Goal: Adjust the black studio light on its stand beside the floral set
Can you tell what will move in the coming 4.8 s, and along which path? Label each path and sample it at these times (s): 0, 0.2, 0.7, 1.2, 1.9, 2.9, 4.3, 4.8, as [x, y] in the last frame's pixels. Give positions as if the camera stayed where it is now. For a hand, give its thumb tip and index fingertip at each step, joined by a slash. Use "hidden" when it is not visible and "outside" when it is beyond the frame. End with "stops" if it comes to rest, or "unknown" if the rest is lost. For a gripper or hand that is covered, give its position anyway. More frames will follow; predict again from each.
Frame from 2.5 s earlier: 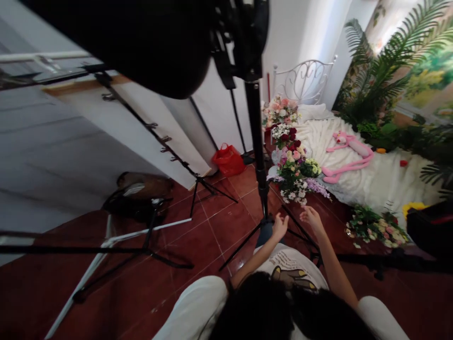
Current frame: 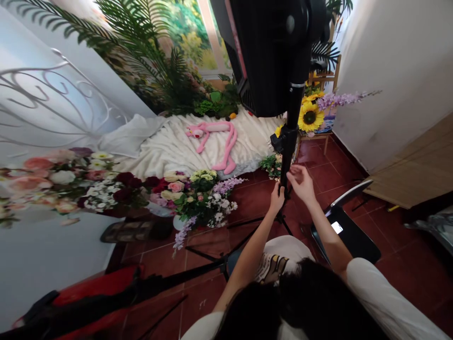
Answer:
black dome-reflector studio light on stand: [106, 302] [106, 302] [106, 302] [106, 302] [106, 302] hidden hidden [53, 320]
black red-striped LED studio light on stand: [273, 52] [275, 54] [277, 56] [273, 41] stops
left hand: [282, 186]/[284, 182] [282, 186]/[284, 183] [282, 186]/[284, 183] [269, 193]/[271, 188] [132, 312]/[130, 305] [125, 298]/[129, 285] [121, 301]/[127, 286] [160, 291]/[157, 290]
right hand: [289, 174]/[292, 167] [288, 196]/[292, 197] [288, 199]/[295, 202] [280, 207]/[285, 207] [174, 242]/[179, 246] [129, 294]/[111, 296] [119, 278]/[128, 264] [166, 247]/[176, 242]

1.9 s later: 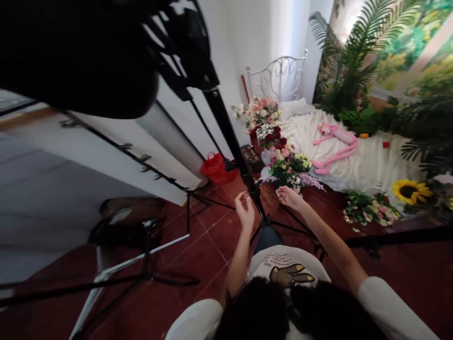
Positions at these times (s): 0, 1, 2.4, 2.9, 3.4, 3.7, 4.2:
black dome-reflector studio light on stand: [216, 104] [223, 103] [223, 115] [273, 180] stops
left hand: [248, 198]/[248, 193] [250, 189]/[252, 184] [250, 188]/[252, 184] [254, 201]/[252, 199] [335, 208]/[337, 209] [381, 237]/[383, 235] [381, 239]/[380, 240]
right hand: [279, 187]/[279, 191] [256, 190]/[252, 183] [254, 177]/[259, 175] [277, 186]/[277, 187] [343, 234]/[341, 233] [369, 258]/[363, 255] [372, 252]/[371, 256]

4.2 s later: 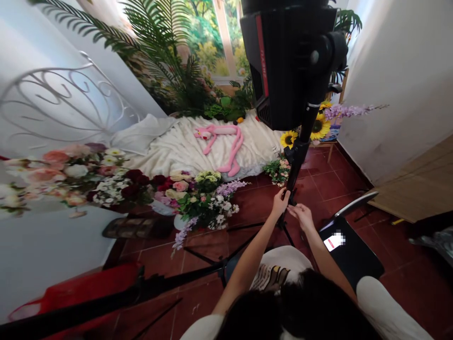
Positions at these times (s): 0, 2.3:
black red-striped LED studio light on stand: [292, 64] [284, 139]

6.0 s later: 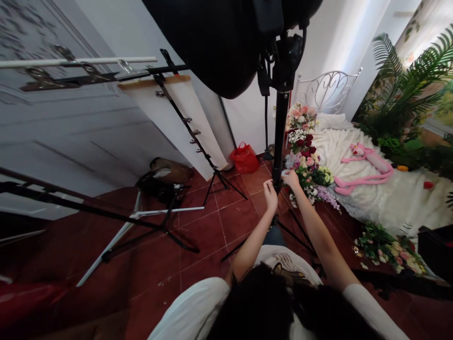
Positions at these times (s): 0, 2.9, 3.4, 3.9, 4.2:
black dome-reflector studio light on stand: [282, 104] [277, 174] stops
black red-striped LED studio light on stand: [437, 250] outside outside outside outside
left hand: [269, 182]/[273, 182] [403, 264]/[401, 286] [402, 264]/[402, 286] unknown
right hand: [278, 173]/[285, 174] outside/[444, 313] [384, 294]/[372, 295] [364, 283]/[370, 295] [345, 238]/[348, 246]

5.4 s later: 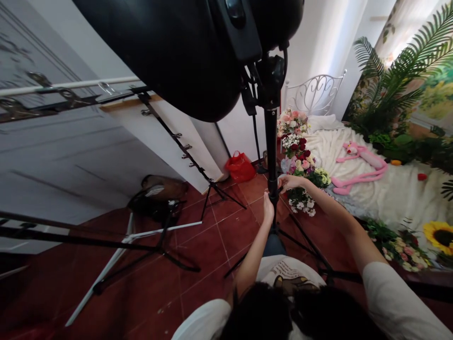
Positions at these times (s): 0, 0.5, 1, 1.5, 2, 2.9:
black dome-reflector studio light on stand: [271, 118] [271, 119] [273, 122] [273, 125] [270, 128] [270, 128]
right hand: [282, 193]/[280, 187] [268, 194]/[271, 193] [274, 177]/[271, 170] [277, 186]/[282, 186] [301, 197]/[300, 197] [395, 298]/[392, 301]

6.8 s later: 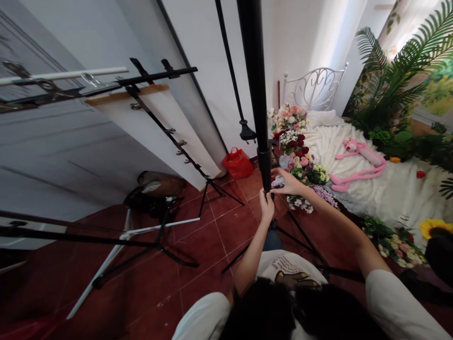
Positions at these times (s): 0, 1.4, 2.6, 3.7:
black dome-reflector studio light on stand: [260, 118] [263, 112] [276, 187] [276, 187]
black red-striped LED studio light on stand: [442, 255] [442, 255] outside outside
left hand: [267, 192]/[268, 188] [261, 199]/[264, 188] [390, 274]/[393, 288] [401, 271]/[399, 290]
right hand: [267, 189]/[266, 168] [272, 183]/[277, 181] [395, 305]/[380, 301] [441, 286]/outside

